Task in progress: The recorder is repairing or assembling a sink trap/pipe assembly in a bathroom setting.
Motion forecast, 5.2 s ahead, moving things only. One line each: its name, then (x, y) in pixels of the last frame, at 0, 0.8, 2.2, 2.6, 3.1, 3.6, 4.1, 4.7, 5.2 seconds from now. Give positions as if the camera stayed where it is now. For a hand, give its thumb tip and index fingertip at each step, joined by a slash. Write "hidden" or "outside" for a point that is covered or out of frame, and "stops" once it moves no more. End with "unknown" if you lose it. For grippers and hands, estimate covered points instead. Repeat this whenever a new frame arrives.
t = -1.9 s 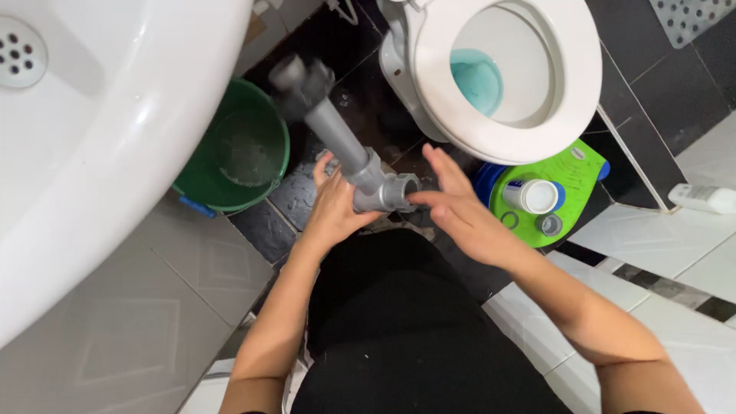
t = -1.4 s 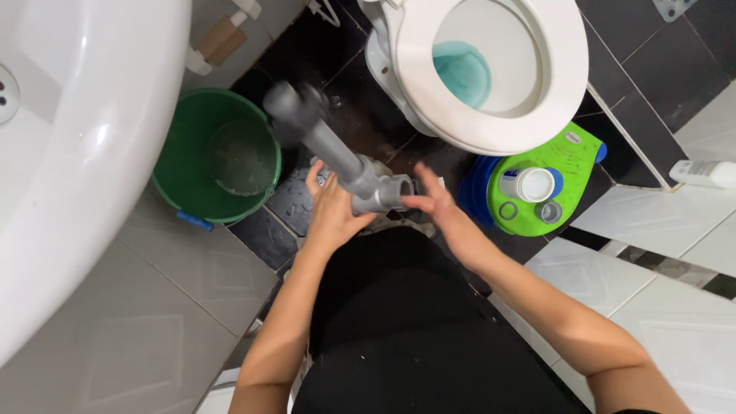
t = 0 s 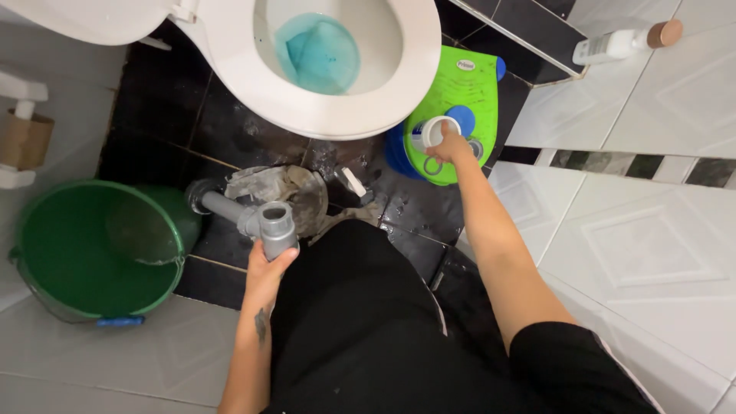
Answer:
gray plastic sink trap pipe assembly: (241, 215) (258, 217) (246, 262) (197, 253) (215, 254) (214, 251) (200, 252) (180, 257) (169, 258)
left hand: (295, 251)/(282, 234) (304, 291)/(291, 242) (254, 361)/(269, 303) (255, 311)/(226, 266) (253, 283)/(216, 253) (259, 333)/(250, 274) (257, 323)/(240, 266) (247, 313)/(221, 267) (244, 299)/(210, 262)
right hand: (426, 149)/(447, 117) (356, 214)/(324, 242) (287, 328)/(233, 332) (284, 352)/(251, 306) (277, 240)/(252, 270) (279, 319)/(226, 312) (287, 339)/(251, 300) (254, 329)/(227, 276) (216, 323)/(218, 295)

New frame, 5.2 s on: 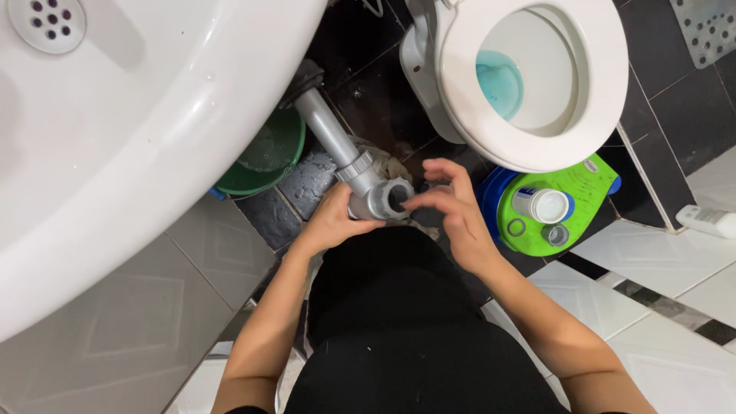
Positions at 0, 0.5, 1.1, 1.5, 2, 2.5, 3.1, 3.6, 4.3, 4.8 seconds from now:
gray plastic sink trap pipe assembly: (348, 156) (352, 157) (328, 179) (338, 203) (329, 198) (337, 183) (293, 147) (242, 126) (132, 48) (92, 39)
stained gray rag: (385, 163) (385, 163) (385, 163) (369, 98) (351, 111) (362, 94) (241, 55) (156, 21) (177, 48) (178, 57)
left hand: (381, 225)/(372, 180) (386, 223)/(371, 181) (359, 226)/(344, 195) (359, 244)/(350, 215) (350, 235)/(341, 212) (360, 227)/(351, 197) (342, 196)/(316, 157) (251, 164)/(239, 142) (57, 46)/(23, 34) (64, 54)/(28, 41)
right hand: (452, 220)/(411, 205) (421, 224)/(416, 179) (392, 185)/(396, 175) (362, 170)/(363, 150) (366, 168)/(364, 161) (369, 164)/(368, 165) (354, 179)/(339, 161) (260, 157)/(267, 132) (168, 93)/(171, 58) (127, 86)/(128, 38)

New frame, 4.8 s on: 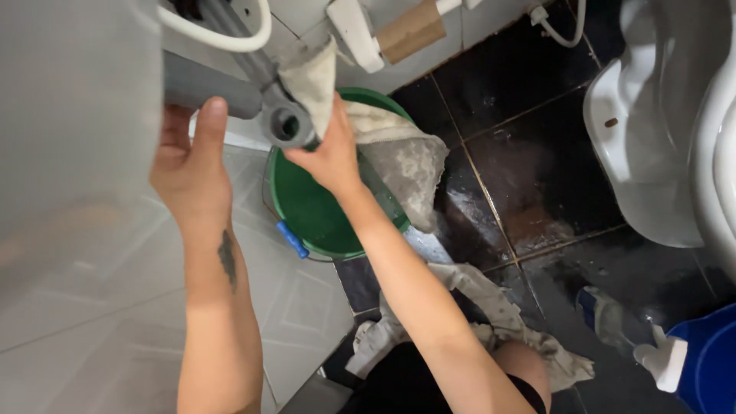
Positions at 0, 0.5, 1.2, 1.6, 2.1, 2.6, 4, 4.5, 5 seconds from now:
gray plastic sink trap pipe assembly: (265, 78) (264, 73) (259, 74) (249, 69) (237, 68) (241, 75) (226, 76) (238, 92) (240, 90)
stained gray rag: (374, 132) (374, 131) (381, 139) (374, 137) (371, 140) (371, 143) (389, 147) (369, 148) (365, 155)
left hand: (217, 108)/(178, 78) (231, 93)/(203, 64) (249, 116)/(232, 94) (242, 122)/(221, 94) (191, 38)/(239, 50) (204, 24)/(240, 41) (202, 134)/(193, 112) (290, 137)/(267, 121) (285, 138)/(253, 121)
right hand: (285, 147)/(311, 84) (270, 137)/(313, 73) (269, 134)/(305, 74) (264, 142)/(295, 80) (257, 149)/(284, 90) (258, 149)/(285, 95) (360, 151)/(357, 130) (314, 167)/(303, 148) (302, 173)/(299, 152)

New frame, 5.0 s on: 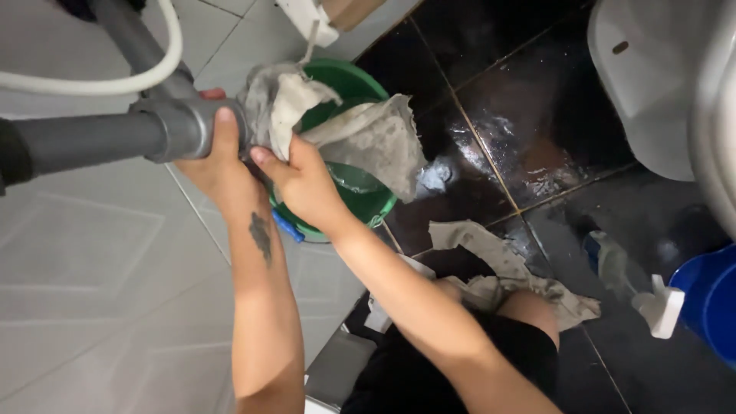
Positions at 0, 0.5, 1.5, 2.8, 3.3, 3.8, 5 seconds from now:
gray plastic sink trap pipe assembly: (156, 66) (167, 80) (334, 182) stops
stained gray rag: (328, 121) (330, 130) (453, 296) outside outside outside (522, 341)
gray rubber gasket ring: hidden hidden (722, 376) (722, 376) (722, 376) (722, 376) outside
left hand: (229, 114)/(192, 99) (189, 133)/(134, 95) (404, 369)/(403, 296) outside outside outside (511, 369)/(500, 351)
right hand: (256, 151)/(250, 128) (262, 155)/(259, 141) (437, 362)/(429, 314) outside outside outside outside

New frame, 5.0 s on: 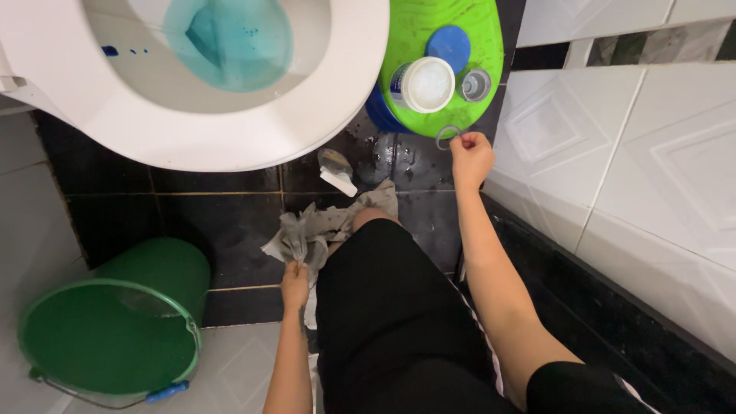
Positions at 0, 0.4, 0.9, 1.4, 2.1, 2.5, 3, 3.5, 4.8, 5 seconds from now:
stained gray rag: (299, 238) (308, 236) (304, 230) (305, 230) (281, 246) (262, 258) (227, 238) (225, 254) (69, 389) outside
gray rubber gasket ring: (449, 138) (452, 116) (419, 102) stops
gray plastic trap cup: (475, 85) (475, 85) (475, 85) (491, 105) (335, 260) (312, 234) (232, 184) (214, 239) (86, 305) (63, 370)
left hand: (304, 262)/(299, 256) (310, 256)/(305, 253) (309, 257)/(307, 254) (302, 258)/(303, 252) (319, 281)/(314, 263) (285, 268)/(277, 248) (217, 254)/(223, 240) (219, 268)/(221, 252) (44, 398)/(18, 369) outside
right hand: (457, 136)/(463, 138) (461, 116)/(466, 117) (476, 109)/(505, 93) (467, 113)/(520, 91) (325, 293)/(313, 259) (304, 271)/(297, 209) (212, 241)/(197, 195) (204, 285)/(168, 257) (129, 408)/(119, 388) outside

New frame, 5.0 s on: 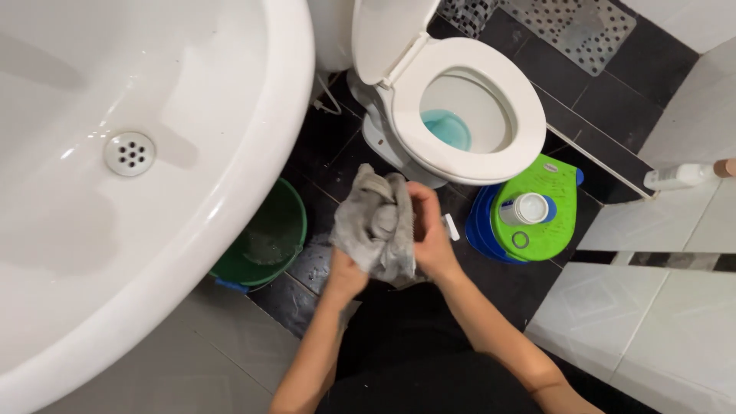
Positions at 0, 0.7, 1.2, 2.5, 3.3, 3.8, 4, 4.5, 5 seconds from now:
stained gray rag: (370, 228) (363, 200) (360, 190) (391, 190) (404, 215) (417, 222) (420, 223) (394, 225) (392, 238)
gray plastic trap cup: (385, 221) (374, 214) hidden (396, 223) (384, 208) (393, 213) (400, 212) (380, 222) (373, 220)
left hand: (384, 244)/(377, 216) (349, 193)/(351, 177) (370, 200)/(374, 187) (373, 205)/(380, 196) (378, 216)/(367, 186) (395, 231)/(387, 193) (393, 236)/(397, 199) (365, 204)/(379, 204) (371, 220)/(370, 197)
right hand: (385, 243)/(403, 186) (395, 222)/(387, 186) (395, 196)/(381, 179) (412, 189)/(402, 177) (398, 230)/(402, 189) (410, 230)/(410, 200) (420, 221)/(416, 195) (387, 248)/(387, 231) (390, 236)/(385, 208)

